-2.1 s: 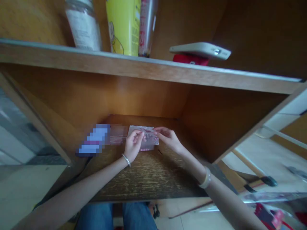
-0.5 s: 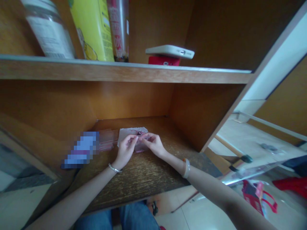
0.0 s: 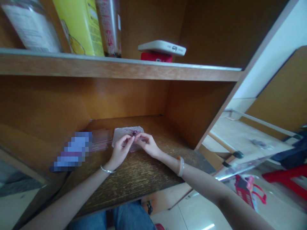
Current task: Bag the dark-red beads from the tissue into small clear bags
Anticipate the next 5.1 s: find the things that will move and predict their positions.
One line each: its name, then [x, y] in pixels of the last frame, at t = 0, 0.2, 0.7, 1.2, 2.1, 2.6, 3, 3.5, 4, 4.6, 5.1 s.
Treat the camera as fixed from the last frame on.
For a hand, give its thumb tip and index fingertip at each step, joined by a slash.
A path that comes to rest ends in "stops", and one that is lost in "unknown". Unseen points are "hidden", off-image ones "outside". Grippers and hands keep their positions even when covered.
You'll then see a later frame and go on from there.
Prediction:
small clear zip bag: [135, 146] [136, 145] [131, 141] [125, 141] [123, 140] [146, 132] [149, 133] [147, 134] stops
small clear zip bag: hidden hidden hidden hidden hidden hidden hidden hidden hidden [108, 136] [139, 133]
left hand: [134, 139]/[135, 141] [135, 140]/[136, 142] [134, 139]/[133, 144] [133, 138]/[132, 145] [129, 135]/[129, 142] [111, 136]/[109, 129] [108, 138]/[105, 128] [108, 137]/[107, 129] [107, 138]/[107, 129] [111, 133]/[115, 122] [133, 148]/[142, 140]
right hand: [134, 140]/[134, 142] [135, 140]/[136, 143] [134, 139]/[144, 144] [134, 140]/[147, 144] [135, 139]/[134, 140] [153, 127]/[152, 127] [156, 131]/[157, 123] [156, 131]/[155, 122] [150, 131]/[147, 128] [147, 133]/[143, 131] [138, 139]/[135, 128]

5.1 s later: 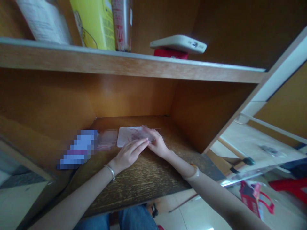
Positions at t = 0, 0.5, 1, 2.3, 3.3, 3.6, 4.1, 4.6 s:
small clear zip bag: [145, 134] [143, 134] [146, 134] [148, 134] [151, 135] [147, 133] [143, 134] [138, 131]
left hand: [140, 149]/[149, 141] [139, 140]/[138, 129] [136, 142]/[142, 137] [138, 142]/[144, 137] [138, 142]/[143, 137] [139, 143]/[140, 145] [136, 139]/[136, 142] [142, 144]/[142, 144]
right hand: [145, 140]/[142, 128] [150, 134]/[145, 134] [150, 133]/[152, 127] [144, 140]/[140, 140] [144, 143]/[141, 142] [143, 143]/[142, 145] [145, 140]/[146, 141] [144, 140]/[141, 139]

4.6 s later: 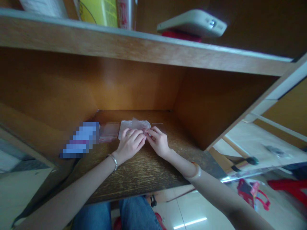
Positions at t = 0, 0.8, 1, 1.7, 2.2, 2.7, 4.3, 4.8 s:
small clear zip bag: [140, 125] [143, 133] [140, 133] [123, 125] [126, 128] stops
left hand: [143, 138]/[143, 139] [145, 143]/[146, 127] [145, 141]/[142, 125] [126, 123]/[124, 118] [130, 126]/[127, 119] [130, 125]/[128, 122] stops
right hand: [146, 135]/[143, 133] [141, 140]/[140, 132] [142, 135]/[140, 129] [135, 123]/[134, 122] [135, 114]/[135, 114] [128, 115]/[128, 116] [128, 116]/[128, 117] [139, 125]/[139, 122]

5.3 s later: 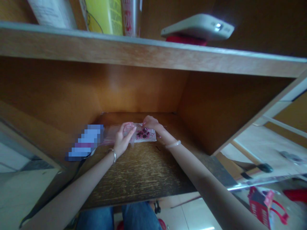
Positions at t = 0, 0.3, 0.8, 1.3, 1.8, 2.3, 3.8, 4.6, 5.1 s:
right hand: [143, 126]/[143, 125] [134, 119]/[134, 119] [138, 122]/[137, 122] [136, 132]/[137, 131] [136, 133]/[138, 132] [136, 122]/[136, 122] [137, 131]/[140, 131] stops

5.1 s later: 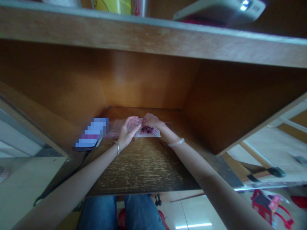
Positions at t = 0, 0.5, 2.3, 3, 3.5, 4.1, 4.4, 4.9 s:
left hand: [141, 125]/[138, 118] [141, 125]/[138, 119] [140, 124]/[137, 118] [129, 118]/[136, 119] [130, 117]/[132, 122] [131, 117]/[131, 121] stops
right hand: [140, 125]/[144, 126] [139, 112]/[140, 113] [140, 115]/[142, 115] [138, 120]/[136, 120] [142, 119]/[139, 116] [140, 118]/[137, 117] [141, 121]/[139, 121] [143, 119]/[140, 120]

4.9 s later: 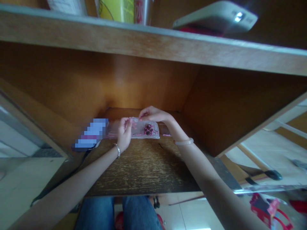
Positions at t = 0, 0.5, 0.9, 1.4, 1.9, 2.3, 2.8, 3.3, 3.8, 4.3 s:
small clear zip bag: [138, 128] [137, 128] [138, 129] [140, 131] [140, 131] [139, 133] [140, 133] [139, 132] [140, 132] [149, 136]
left hand: [132, 119]/[132, 122] [131, 120]/[131, 123] [133, 120]/[133, 123] [136, 121]/[136, 124] [136, 122]/[135, 125] [134, 121]/[135, 124] [135, 121]/[134, 125] [134, 121]/[133, 126] [134, 121]/[133, 126] [144, 127]/[143, 129]
right hand: [142, 121]/[139, 122] [140, 122]/[138, 123] [138, 124]/[137, 123] [138, 125]/[137, 125] [138, 125]/[138, 125] [135, 125]/[140, 127] [135, 125]/[141, 127] [136, 125]/[142, 129] [138, 126]/[141, 129] [152, 130]/[152, 130]

